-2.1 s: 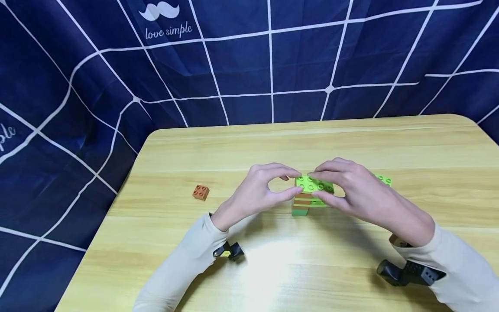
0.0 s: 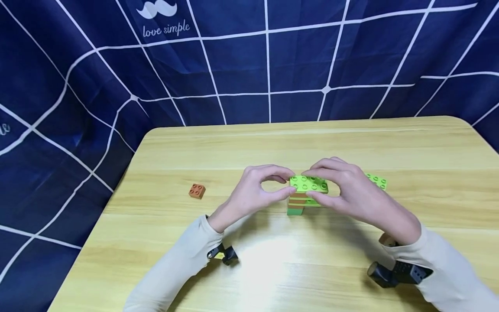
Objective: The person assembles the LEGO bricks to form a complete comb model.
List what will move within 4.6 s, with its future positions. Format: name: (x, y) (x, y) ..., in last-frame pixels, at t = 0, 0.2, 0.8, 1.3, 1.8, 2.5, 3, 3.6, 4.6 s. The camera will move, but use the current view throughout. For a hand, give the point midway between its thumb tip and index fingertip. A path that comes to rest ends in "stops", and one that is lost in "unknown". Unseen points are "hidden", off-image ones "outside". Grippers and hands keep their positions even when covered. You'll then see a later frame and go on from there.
brown 2x2 LEGO brick: (197, 191) (197, 191) (197, 191) (197, 191) (198, 190) (211, 186) (223, 182) (238, 180) (265, 180)
left hand: (303, 184) (298, 178) (226, 177) (209, 191) (201, 193) (216, 189) (229, 183) (244, 182) (270, 181)

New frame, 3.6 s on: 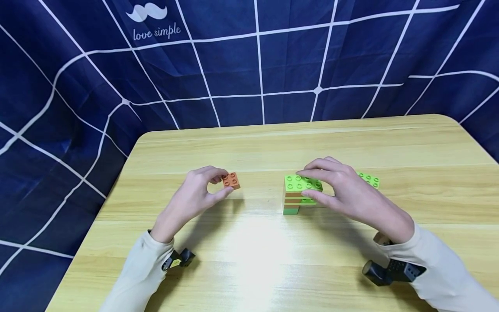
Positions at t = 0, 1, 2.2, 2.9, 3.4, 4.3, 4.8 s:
brown 2x2 LEGO brick: (231, 181) (257, 181) (294, 177) stops
left hand: (238, 183) (263, 182) (299, 179) stops

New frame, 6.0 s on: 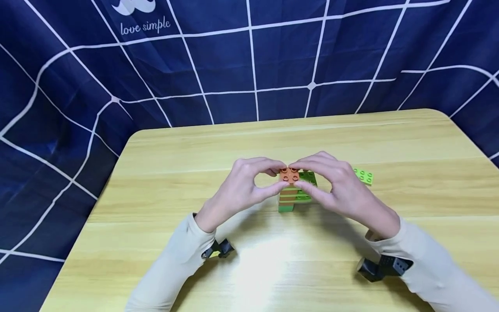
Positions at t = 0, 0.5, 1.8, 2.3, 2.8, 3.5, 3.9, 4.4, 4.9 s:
lime green 2x4 LEGO plate: (362, 176) (362, 176) (359, 175) (359, 175) (359, 174) (355, 172) (352, 170) (349, 169) (345, 168)
right hand: (300, 175) (301, 176) (367, 172) (370, 175) (371, 175) (368, 173) (365, 171) (361, 171) (356, 170)

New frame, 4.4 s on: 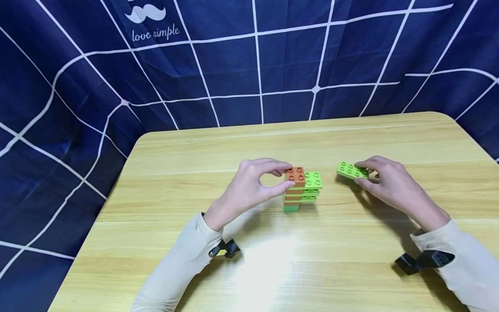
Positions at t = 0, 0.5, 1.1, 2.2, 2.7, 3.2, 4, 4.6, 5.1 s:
lime green 2x4 LEGO plate: (353, 171) (349, 170) (342, 167) (338, 165) (333, 165) (328, 163) (311, 170) (306, 171) (306, 172)
right hand: (365, 173) (360, 172) (355, 169) (350, 166) (345, 167) (336, 163) (321, 170) (313, 173) (305, 169)

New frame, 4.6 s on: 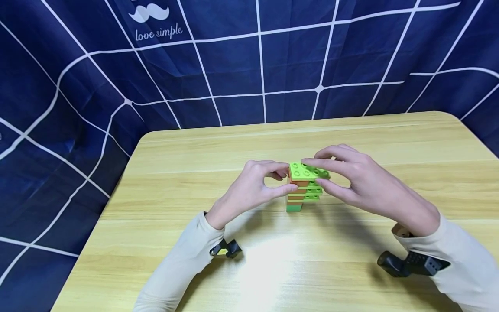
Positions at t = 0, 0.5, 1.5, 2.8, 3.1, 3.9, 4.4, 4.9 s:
green and brown LEGO comb assembly: (301, 194) (302, 195) (301, 195) (300, 193) (301, 193) (302, 187) (300, 184) (299, 183)
brown 2x2 LEGO brick: (299, 183) (299, 183) (299, 184) (298, 183) (299, 184) (299, 173) (298, 166) (297, 161)
lime green 2x4 LEGO plate: (310, 172) (310, 172) (309, 172) (309, 171) (309, 172) (306, 161) (304, 155) (304, 150)
left hand: (304, 181) (304, 182) (301, 174) (299, 173) (300, 174) (299, 161) (299, 157) (301, 173)
right hand: (317, 173) (309, 170) (308, 170) (309, 169) (311, 170) (327, 178) (322, 174) (321, 170)

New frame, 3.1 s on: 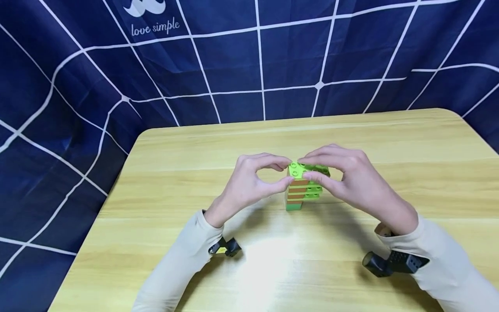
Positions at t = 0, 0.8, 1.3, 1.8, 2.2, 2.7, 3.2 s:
green and brown LEGO comb assembly: (300, 192) (301, 186) (299, 183) (299, 181) (300, 191) (295, 206) (292, 205)
brown 2x2 LEGO brick: (299, 183) (298, 172) (297, 165) (297, 160) (294, 162) (289, 175) (285, 177)
lime green 2x4 LEGO plate: (309, 171) (306, 160) (304, 154) (304, 149) (301, 152) (296, 168) (292, 170)
left hand: (300, 173) (299, 160) (298, 156) (300, 172) (296, 166) (291, 184) (288, 186)
right hand: (311, 169) (327, 177) (322, 173) (321, 169) (318, 174) (312, 189) (309, 189)

